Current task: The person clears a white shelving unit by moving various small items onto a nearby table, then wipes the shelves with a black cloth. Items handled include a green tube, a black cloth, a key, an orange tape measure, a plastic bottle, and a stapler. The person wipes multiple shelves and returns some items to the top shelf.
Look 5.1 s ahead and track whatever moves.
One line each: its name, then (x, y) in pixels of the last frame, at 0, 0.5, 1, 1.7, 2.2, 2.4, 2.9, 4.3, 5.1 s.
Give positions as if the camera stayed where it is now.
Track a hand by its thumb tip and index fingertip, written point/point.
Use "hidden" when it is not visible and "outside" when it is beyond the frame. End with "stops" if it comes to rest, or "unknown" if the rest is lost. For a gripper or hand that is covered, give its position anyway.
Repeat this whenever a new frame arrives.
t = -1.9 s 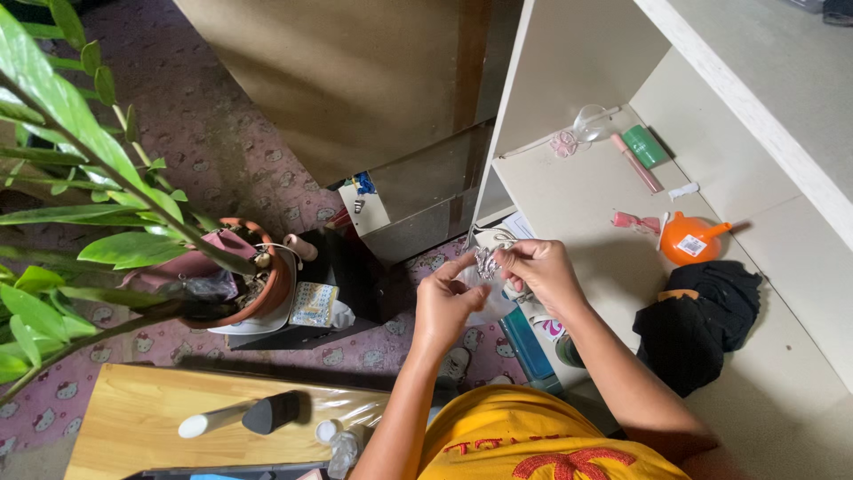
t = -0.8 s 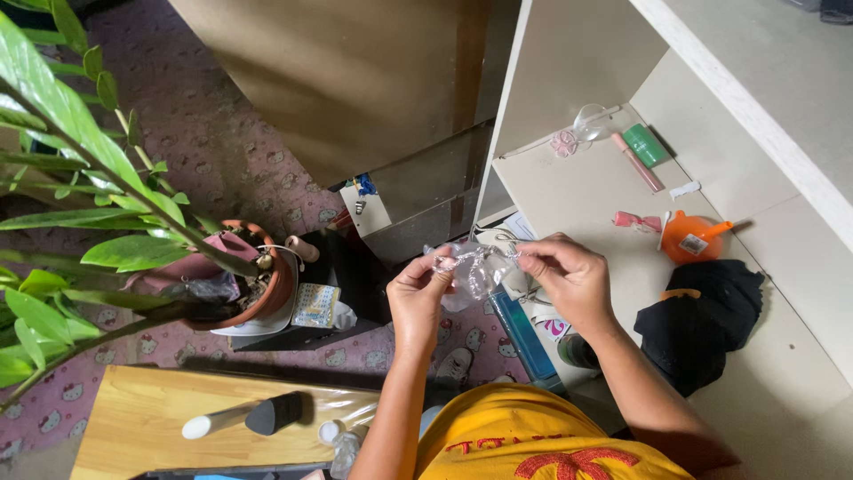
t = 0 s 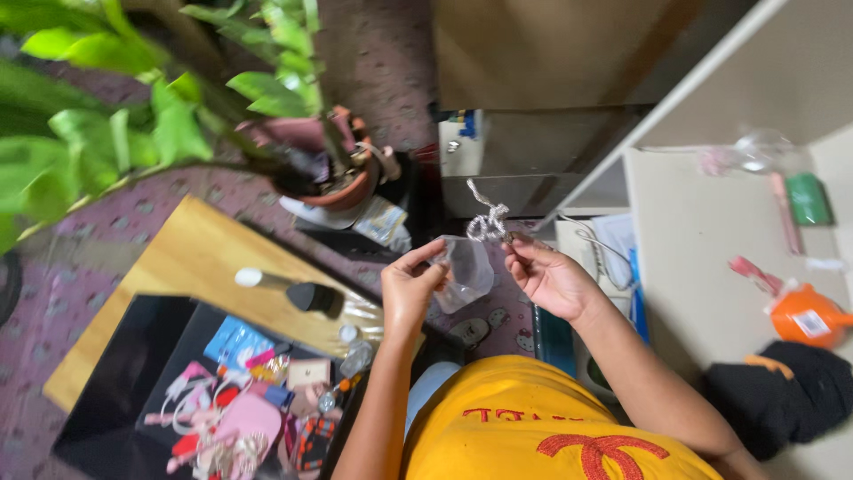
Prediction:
clear plastic bag: (461, 272) (260, 365) (302, 411) (287, 423) stops
silver jeweled hair clip: (488, 219) (404, 235) (404, 249) (297, 342) hidden hidden hidden hidden hidden
green tube: (806, 199) (806, 199) (806, 199) (806, 199) (806, 199) (806, 199) (806, 199) (585, 264) (574, 248)
pink lip gloss stick: (786, 213) (786, 213) (786, 213) (786, 213) (786, 213) (786, 213) (786, 213) (746, 228) (617, 243)
left hand: (444, 263)/(442, 242) (249, 351)/(240, 338) (300, 401)/(297, 386) (290, 331)/(288, 331) (329, 300)/(268, 317) (413, 269)/(359, 252) (514, 268)/(490, 232) (631, 229)/(637, 245) (609, 214)/(652, 224)
right hand: (523, 248)/(517, 241) (450, 250)/(441, 244) (442, 260)/(434, 256) (447, 301)/(440, 298) (496, 254)/(490, 242) (573, 225)/(572, 211) (770, 237)/(790, 219) (751, 249)/(761, 254) (631, 269)/(620, 271)

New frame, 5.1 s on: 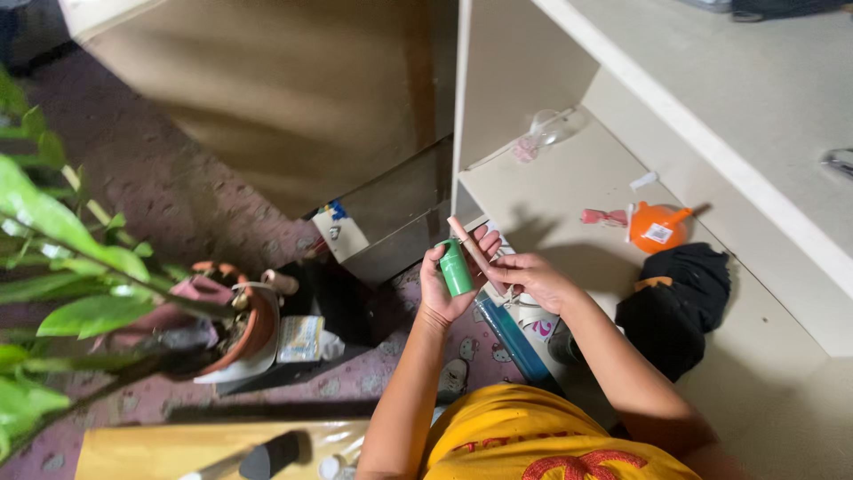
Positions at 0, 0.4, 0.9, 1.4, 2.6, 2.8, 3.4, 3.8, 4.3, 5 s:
green tube: (454, 268) (434, 284) (450, 289) (507, 287) (451, 269) (444, 266) (383, 320) (345, 404) outside outside
pink lip gloss stick: (475, 252) (454, 266) (463, 275) hidden hidden hidden (397, 301) (363, 380) (296, 479) hidden
black cloth: (672, 309) (672, 309) (661, 303) (567, 303) (493, 248) (484, 258) (453, 343) (411, 357) (367, 394) (390, 383)
left hand: (440, 245)/(483, 228) (415, 263)/(462, 242) (457, 271)/(464, 261) (535, 297)/(529, 288) (488, 280)/(483, 281) (456, 264)/(454, 270) (379, 292)/(383, 291) (339, 379)/(340, 374) outside (255, 436)/outside
right hand: (491, 271)/(488, 275) (472, 289)/(472, 292) (620, 293)/(663, 275) (583, 294)/(584, 268) (498, 282)/(500, 272) (488, 295)/(494, 289) (453, 304)/(442, 311) (403, 321)/(391, 334) (353, 362)/(346, 374) (403, 324)/(372, 356)

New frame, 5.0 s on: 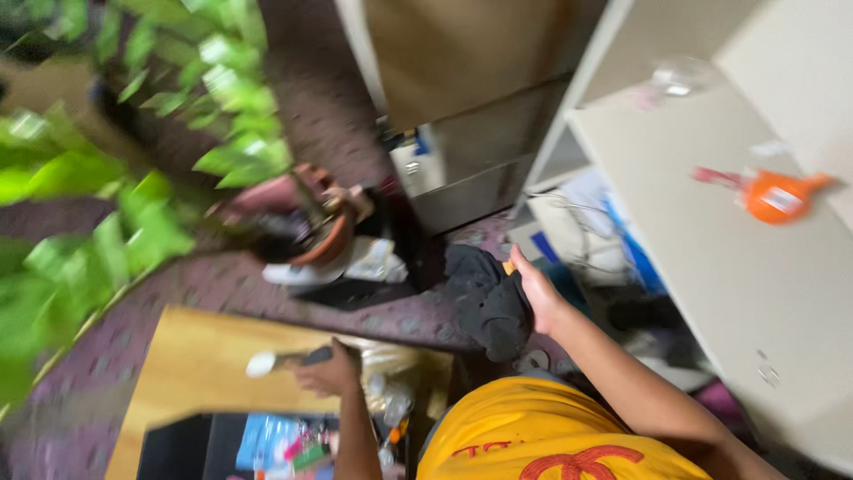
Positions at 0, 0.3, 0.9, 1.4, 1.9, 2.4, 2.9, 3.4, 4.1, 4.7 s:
black cloth: (488, 300) (611, 264) (781, 309) (753, 302) (744, 313) (747, 308) (739, 311) (741, 308) (734, 309) (782, 303)
pink ribbon hair clip: (717, 177) (717, 177) (717, 177) (705, 168) (694, 160) (683, 151) (658, 117) (633, 84) (631, 152) (628, 243)
thin white strip: (610, 97) (610, 97) (610, 97) (610, 97) (610, 97) (610, 97) (627, 91) (645, 84) (632, 85) (676, 249)
left hand: (332, 332)/(279, 360) (484, 235)/(435, 220) (701, 194)/(704, 179) (699, 180)/(691, 172) (658, 89)/(647, 92) (674, 147)/(678, 141) (647, 109)/(633, 100) (627, 96)/(617, 87) (631, 98)/(612, 96) (630, 245)/(630, 227)
right hand: (514, 244)/(474, 272) (655, 227)/(622, 233) (804, 262)/(836, 263) (745, 263)/(791, 254) (743, 267)/(787, 265) (746, 262)/(785, 260) (741, 265)/(775, 267) (741, 263)/(774, 265) (737, 266)/(775, 266) (686, 241)/(699, 222)

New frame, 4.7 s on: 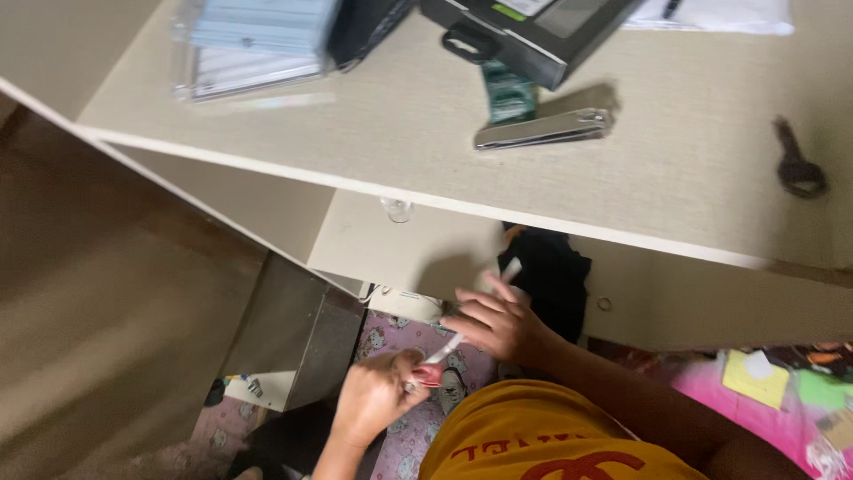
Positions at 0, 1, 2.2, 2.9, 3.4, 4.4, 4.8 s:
pink ribbon hair clip: (426, 375) (600, 259) (585, 261) (572, 255) (562, 250) (504, 286) (443, 317)
pink beaded bracelet: hidden hidden hidden hidden (559, 274) (519, 322) (469, 350)
thin white strip: (456, 341) (740, 323) hidden hidden hidden hidden hidden
small metal ring: (604, 304) (604, 304) (604, 304) (620, 271) (608, 280) (532, 300) hidden
left hand: (428, 378)/(414, 365) (593, 253)/(595, 243) (594, 274)/(571, 271) (588, 280)/(578, 277) (551, 250)/(571, 261) (504, 286)/(517, 293) (440, 312)/(460, 319)
right hand: (453, 338)/(445, 317) (734, 362)/(731, 343) (600, 308)/(600, 303) (602, 276)/(609, 273) (604, 287)/(593, 284) (539, 303)/(531, 292) (490, 337)/(477, 324)

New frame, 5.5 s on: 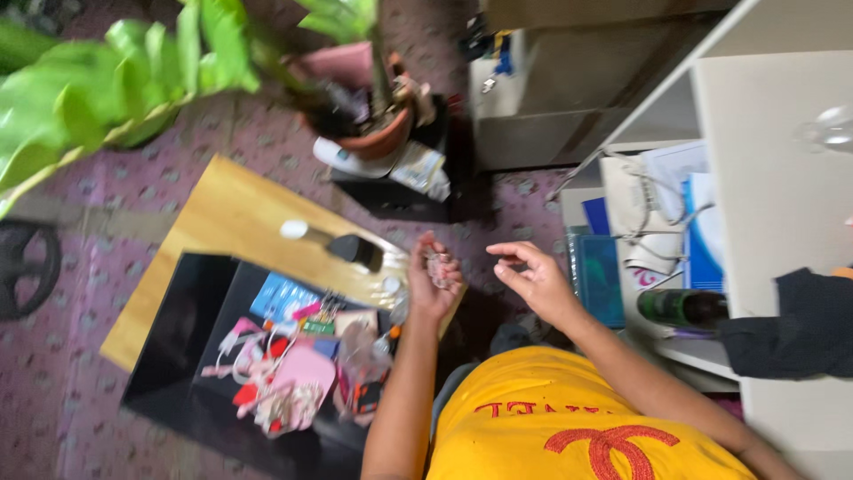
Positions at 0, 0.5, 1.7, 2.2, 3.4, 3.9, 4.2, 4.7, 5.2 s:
orange plastic funnel: outside outside outside outside (728, 176) (645, 182) (595, 206) (347, 267) (316, 388)
pink beaded bracelet: (439, 271) (325, 355) hidden hidden hidden hidden hidden hidden hidden
left hand: (420, 239)/(434, 247) (302, 327)/(312, 335) (356, 276)/(317, 274) (589, 233)/(565, 194) (699, 180)/(702, 185) (646, 226)/(628, 143) (601, 239)/(578, 176) (367, 265)/(336, 276) (331, 365)/(315, 410)
right hand: (498, 269)/(489, 252) (441, 294)/(433, 279) (512, 269)/(516, 241) outside (787, 172)/(791, 158) (658, 175)/(662, 161) (597, 200)/(599, 183) (537, 223)/(534, 194) (538, 234)/(533, 209)

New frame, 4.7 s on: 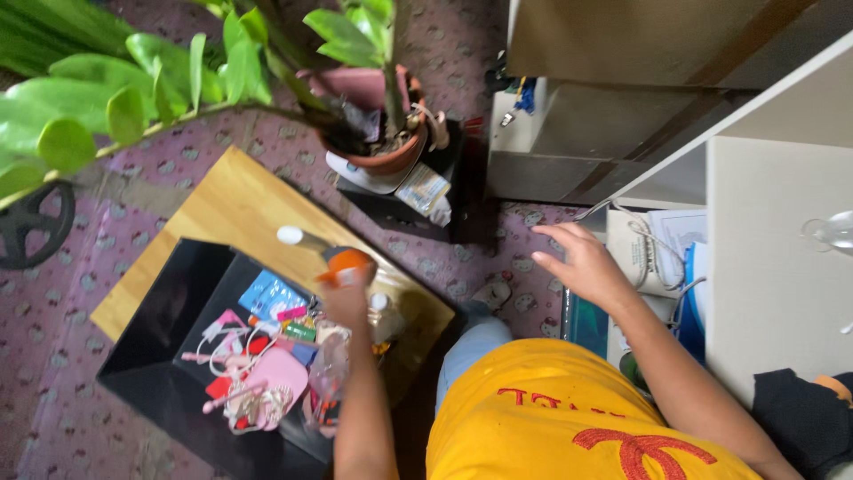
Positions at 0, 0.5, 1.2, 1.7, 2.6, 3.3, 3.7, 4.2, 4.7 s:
orange plastic funnel: (346, 268) (298, 380) hidden hidden hidden (340, 375) hidden hidden hidden
small clear glass: (830, 232) (830, 232) (830, 232) outside (649, 251) (461, 210) (432, 184) (429, 164) hidden
left hand: (366, 268)/(334, 274) (317, 359)/(295, 400) unknown
right hand: (535, 258)/(537, 229) (535, 267)/(534, 242) (714, 224)/(748, 199) (836, 219)/outside (641, 272)/(696, 202) (536, 271)/(537, 225) (597, 279)/(607, 244) (618, 283)/(636, 256) (625, 273)/(643, 250)

